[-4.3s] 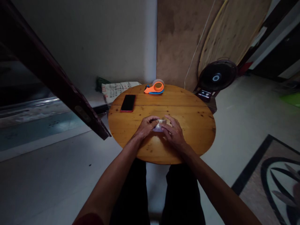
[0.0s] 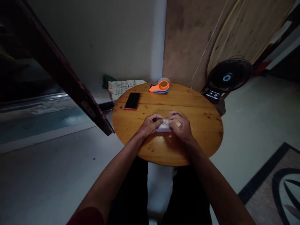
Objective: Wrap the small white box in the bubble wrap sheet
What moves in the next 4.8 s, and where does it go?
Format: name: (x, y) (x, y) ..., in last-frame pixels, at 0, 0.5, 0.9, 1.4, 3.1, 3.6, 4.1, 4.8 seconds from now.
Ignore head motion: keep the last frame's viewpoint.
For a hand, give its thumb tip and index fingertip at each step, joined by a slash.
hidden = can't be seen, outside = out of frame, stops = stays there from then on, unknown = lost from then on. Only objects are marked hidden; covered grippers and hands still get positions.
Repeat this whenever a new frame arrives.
left hand: (164, 121)/(163, 120) (164, 121)/(163, 119) (164, 121)/(162, 119) (163, 121)/(163, 120) (155, 116)/(155, 113) (155, 116)/(154, 114) (158, 119)/(157, 120) (160, 122)/(158, 125)
right hand: (169, 122)/(168, 121) (165, 126)/(163, 125) (165, 126)/(164, 122) (165, 125)/(164, 125) (179, 115)/(174, 114) (178, 115)/(175, 115) (176, 116)/(175, 115) (165, 111)/(166, 110)

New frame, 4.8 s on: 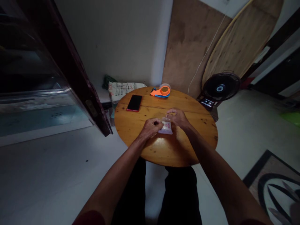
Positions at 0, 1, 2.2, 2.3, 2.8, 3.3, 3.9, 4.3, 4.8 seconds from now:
left hand: (163, 124)/(160, 127) (162, 124)/(160, 128) (163, 125)/(160, 128) (163, 125)/(160, 128) (163, 125)/(160, 128) (163, 125)/(161, 128) (163, 125)/(160, 128) (162, 125)/(159, 128) (155, 117)/(152, 123)
right hand: (166, 115)/(167, 113) (167, 128)/(164, 126) (167, 131)/(166, 124) (167, 131)/(166, 124) (167, 130)/(165, 126) (167, 131)/(165, 126) (167, 131)/(164, 126) (167, 132)/(166, 127) (177, 129)/(174, 125)

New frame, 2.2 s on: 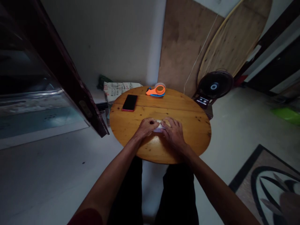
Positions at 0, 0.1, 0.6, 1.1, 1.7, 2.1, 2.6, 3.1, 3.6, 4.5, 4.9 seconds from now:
left hand: (158, 124)/(155, 127) (158, 124)/(155, 127) (158, 124)/(156, 127) (158, 124)/(156, 127) (158, 123)/(155, 127) (157, 124)/(155, 127) (150, 116)/(148, 122) (152, 118)/(150, 121) (159, 129)/(160, 124) stops
right hand: (163, 129)/(161, 123) (162, 129)/(161, 123) (163, 129)/(160, 124) (162, 130)/(160, 125) (162, 129)/(159, 125) (162, 131)/(162, 125) (172, 127)/(169, 124) (173, 124)/(171, 124) (171, 120)/(167, 119) (164, 118)/(161, 121) (163, 123)/(160, 125)

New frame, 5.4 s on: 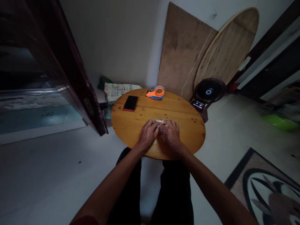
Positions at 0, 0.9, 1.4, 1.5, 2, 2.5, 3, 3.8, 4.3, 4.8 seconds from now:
right hand: (162, 127)/(159, 126) (162, 127)/(161, 124) (161, 129)/(161, 115) (161, 130)/(160, 117) (163, 128)/(162, 120) (162, 127)/(161, 124) (162, 127)/(161, 124) (175, 135)/(174, 134) stops

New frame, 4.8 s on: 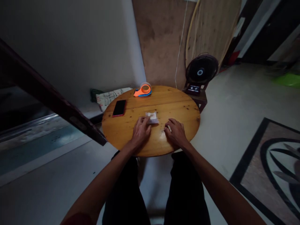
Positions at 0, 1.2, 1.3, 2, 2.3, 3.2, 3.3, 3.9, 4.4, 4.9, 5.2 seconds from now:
bubble wrap sheet: (152, 119) (151, 119) (151, 119) (150, 119) (151, 120) (151, 118) (151, 118) (152, 117) (154, 113) stops
left hand: (149, 126)/(150, 118) (141, 111)/(141, 109) (141, 111)/(141, 109) (146, 110)/(146, 109) (146, 112)/(147, 109) (149, 111)/(149, 111) (149, 111)/(149, 111) (148, 110)/(148, 109) (150, 112)/(150, 113) (149, 111)/(148, 114) (147, 111)/(145, 110)
right hand: (165, 128)/(164, 127) (153, 101)/(154, 105) (154, 102)/(154, 104) (151, 115)/(150, 116) (150, 115)/(150, 116) (151, 112)/(150, 109) (151, 111)/(150, 111) (154, 105)/(154, 107) (158, 100)/(158, 104) (155, 102)/(154, 102) (156, 103)/(157, 101)

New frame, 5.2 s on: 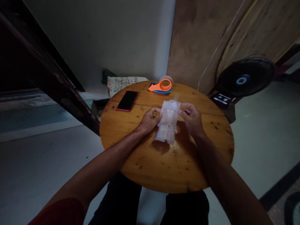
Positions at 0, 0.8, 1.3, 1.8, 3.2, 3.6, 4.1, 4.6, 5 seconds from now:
bubble wrap sheet: (168, 121) (168, 121) (167, 120) (166, 123) (165, 117) (166, 116) (165, 116) (164, 118) (163, 128)
small white box: (164, 133) (164, 124) stops
left hand: (163, 117)/(161, 114) (165, 119)/(167, 110) (163, 115)/(162, 106) (163, 117)/(158, 117) (151, 114)/(156, 112) (151, 114)/(152, 104) (158, 114)/(158, 112) (160, 123)/(162, 121) (165, 166)/(168, 167)
right hand: (179, 110)/(181, 107) (178, 113)/(176, 115) (181, 107)/(178, 113) (177, 111)/(174, 112) (179, 114)/(175, 112) (181, 114)/(178, 112) (182, 110)/(180, 116) (179, 115)/(176, 115) (181, 116)/(178, 115)

